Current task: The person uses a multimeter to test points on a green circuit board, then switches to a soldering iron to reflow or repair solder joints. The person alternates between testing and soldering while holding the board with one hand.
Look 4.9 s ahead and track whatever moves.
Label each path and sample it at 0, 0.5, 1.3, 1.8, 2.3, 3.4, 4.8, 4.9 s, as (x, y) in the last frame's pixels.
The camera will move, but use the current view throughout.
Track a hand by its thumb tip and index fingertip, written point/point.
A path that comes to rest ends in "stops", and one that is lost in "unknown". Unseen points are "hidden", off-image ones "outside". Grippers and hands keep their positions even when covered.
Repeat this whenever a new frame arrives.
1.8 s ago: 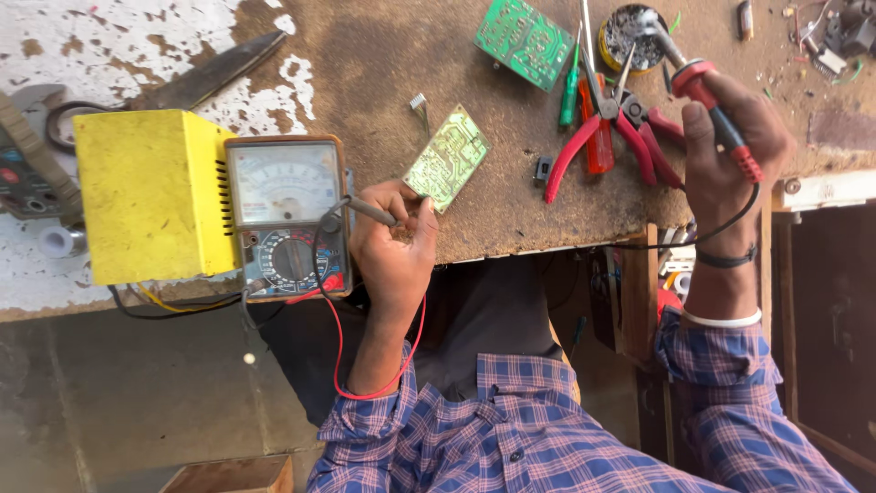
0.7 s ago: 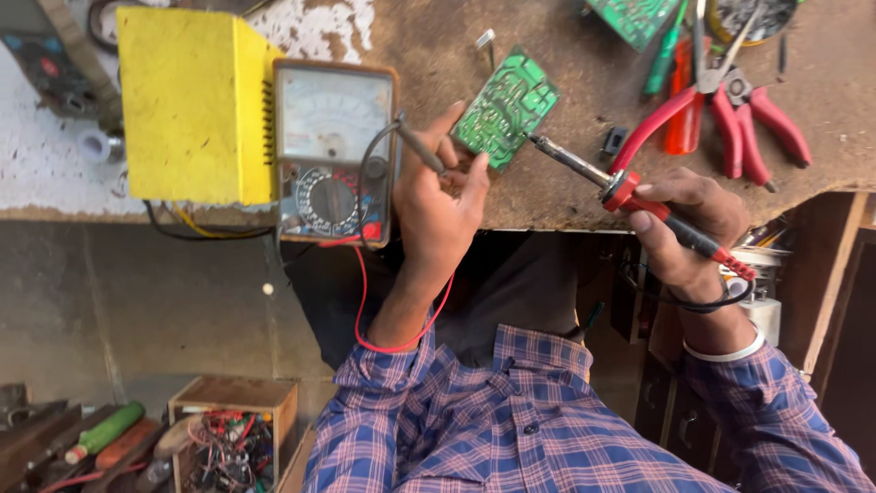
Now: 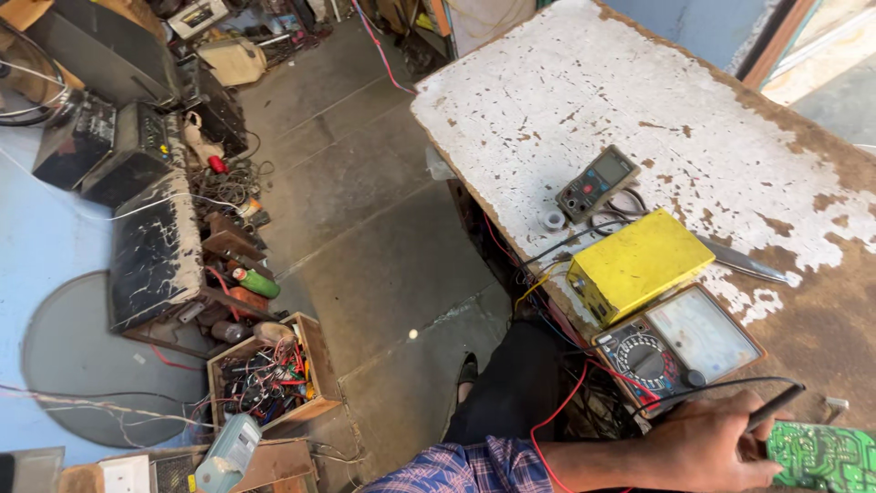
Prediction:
red and black soldering iron: outside (821, 487) outside outside outside outside outside outside
green circuit board with white connector: (823, 457) (812, 442) (800, 365) (801, 365) (802, 366) (809, 411) (804, 391) (803, 391)
gray multimeter probe with black lead: (775, 404) (764, 394) (714, 331) (716, 332) (715, 333) (758, 368) (716, 358) (715, 359)
left hand: (772, 474)/(739, 440) (763, 455)/(730, 426) (748, 378)/(764, 333) (747, 378)/(764, 335) (748, 380)/(763, 338) (752, 410)/(737, 381) (747, 398)/(768, 359) (747, 398)/(767, 359)
right hand: (723, 386)/(736, 379) (739, 402)/(752, 395) outside outside outside (782, 483)/(799, 470) outside outside

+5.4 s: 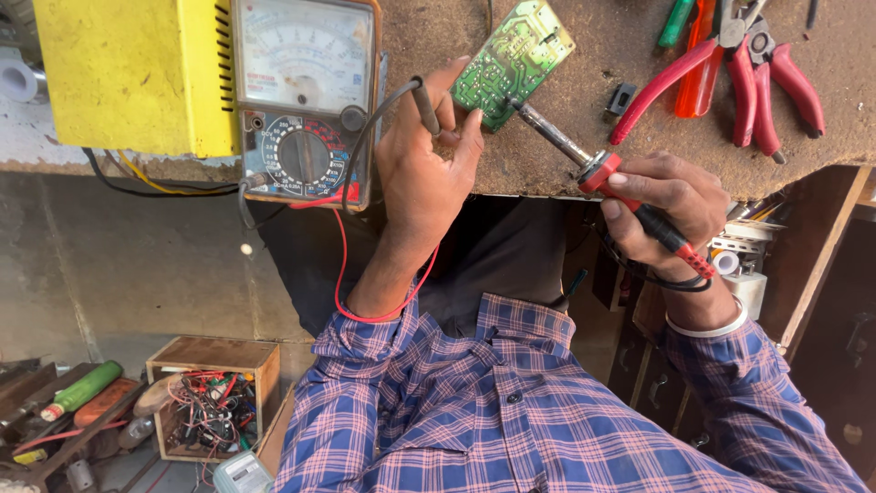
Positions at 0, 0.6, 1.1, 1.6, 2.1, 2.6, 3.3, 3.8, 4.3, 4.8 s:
red and black soldering iron: (602, 175) (610, 167) (595, 181) (595, 188) (823, 93) outside (751, 111) (663, 146) (636, 150) (701, 151)
green circuit board with white connector: (513, 63) (514, 64) (508, 68) (513, 65) (520, 59) (544, 56) (539, 55) (526, 62) (525, 58) (531, 50)
left hand: (480, 117)/(461, 65) (482, 116)/(463, 62) (482, 115)/(459, 64) (480, 120)/(462, 67) (488, 117)/(473, 58) (503, 111)/(493, 64) (501, 113)/(483, 77) (493, 115)/(478, 60) (492, 110)/(476, 51) (495, 108)/(471, 101)
right hand: (607, 200)/(620, 182) (623, 192)/(635, 180) (596, 207)/(605, 192) (590, 210)/(600, 197) (842, 103)/(861, 102) outside (749, 140)/(773, 124) (665, 163)/(689, 152) (631, 170)/(658, 155) (630, 176)/(660, 150)

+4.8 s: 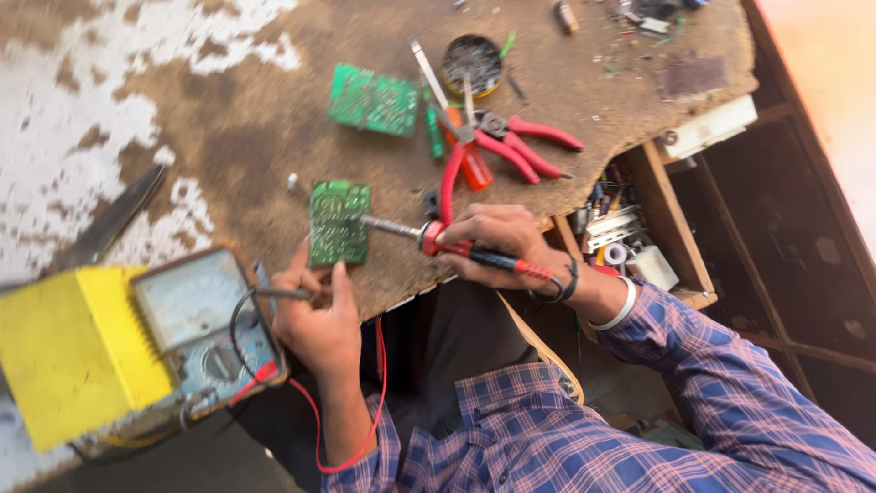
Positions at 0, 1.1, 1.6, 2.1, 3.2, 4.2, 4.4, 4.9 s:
red and black soldering iron: (438, 240) (742, 42) (694, 12) hidden (679, 54) stops
green circuit board with white connector: (339, 222) (343, 225) (331, 230) (304, 236) (317, 240) stops
gray multimeter probe with black lead: (283, 293) (277, 301) (287, 295) (267, 291) (260, 291) (312, 376) (321, 392) (277, 349)
red multimeter probe: hidden hidden hidden hidden (382, 339) (402, 351) (407, 363) (433, 251)
left hand: (343, 266)/(319, 274) (341, 266)/(315, 291) (342, 270)/(308, 253) (313, 269)/(288, 252) (309, 271)/(297, 271) (354, 364)/(371, 346) (356, 379)/(377, 354) (284, 336)/(306, 283)
right hand: (446, 260)/(444, 237) (764, 30)/(765, 34) (689, 53)/(712, 8) unknown

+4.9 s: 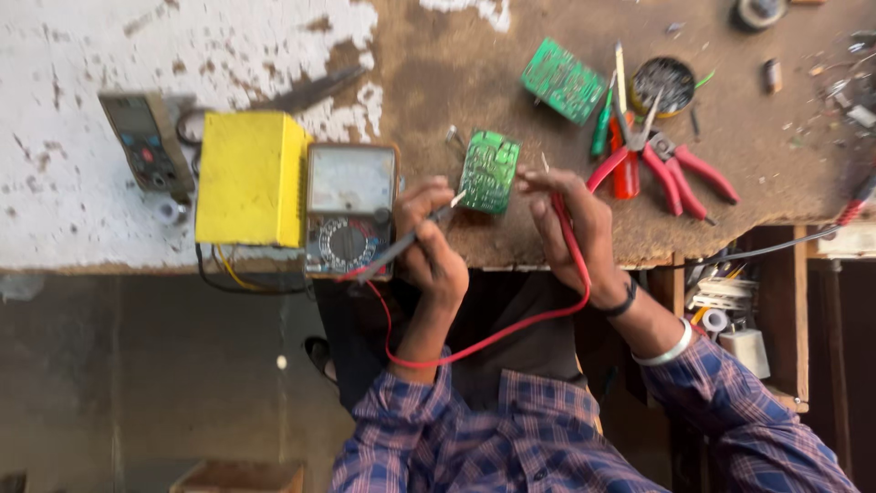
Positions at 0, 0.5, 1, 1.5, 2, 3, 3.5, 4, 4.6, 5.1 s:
green circuit board with white connector: (487, 173) (482, 177) (479, 181) (486, 190) (484, 193) (484, 191) (483, 193) stops
gray multimeter probe with black lead: (408, 241) (409, 229) (394, 229) (404, 229) stops
red multimeter probe: (565, 226) (529, 239) (523, 254) (527, 261) (580, 261) (544, 253) (537, 251) (533, 248) stops
left hand: (426, 231)/(450, 200) (445, 204)/(453, 186) (435, 207)/(444, 192) (449, 205)/(456, 192) stops
right hand: (535, 205)/(535, 182) (495, 229)/(503, 192) (490, 238)/(493, 207) (490, 246)/(496, 224) (538, 254)/(497, 249) (494, 247)/(505, 228) (498, 242)/(512, 224) (494, 244)/(499, 224) (492, 250)/(493, 229) (490, 254)/(489, 233)

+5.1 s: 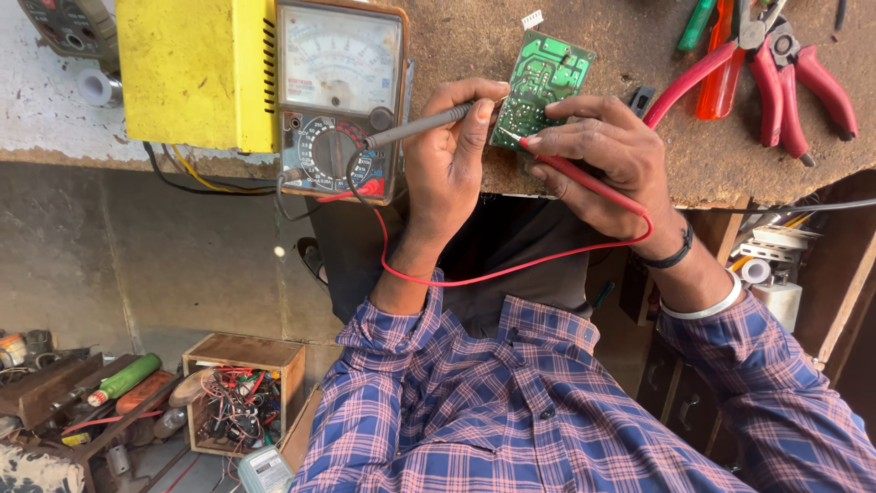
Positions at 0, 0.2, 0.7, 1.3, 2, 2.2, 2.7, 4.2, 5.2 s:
red multimeter probe: (580, 177) (581, 180) (582, 180) (582, 180) (583, 181) (585, 180) (582, 182) (605, 143) (590, 140)
right hand: (529, 173)/(535, 146) (529, 178)/(535, 149) (530, 173)/(538, 152) (532, 171)/(538, 152) (529, 173)/(538, 153) (531, 174)/(539, 152) (534, 172)/(541, 151) (569, 125)/(580, 90) (550, 130)/(557, 95)

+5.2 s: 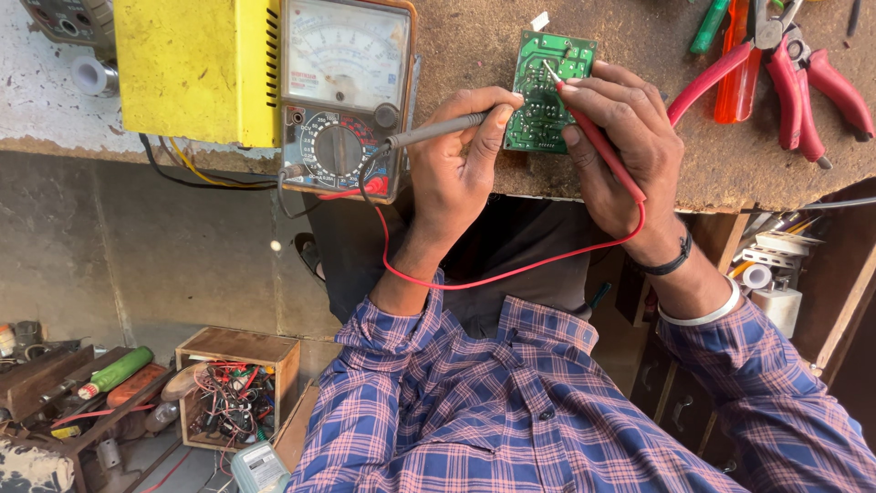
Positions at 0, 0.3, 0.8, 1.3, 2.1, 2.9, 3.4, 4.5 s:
red multimeter probe: (598, 140) (602, 140) (619, 148) (613, 147) (627, 155) (618, 153) (619, 161) (603, 163)
right hand: (558, 128)/(566, 93) (561, 127)/(571, 92) (578, 128)/(586, 97) (574, 130)/(578, 98) (591, 138)/(589, 112) (580, 132)/(583, 104) (580, 143)/(578, 118) (562, 154)/(557, 131)

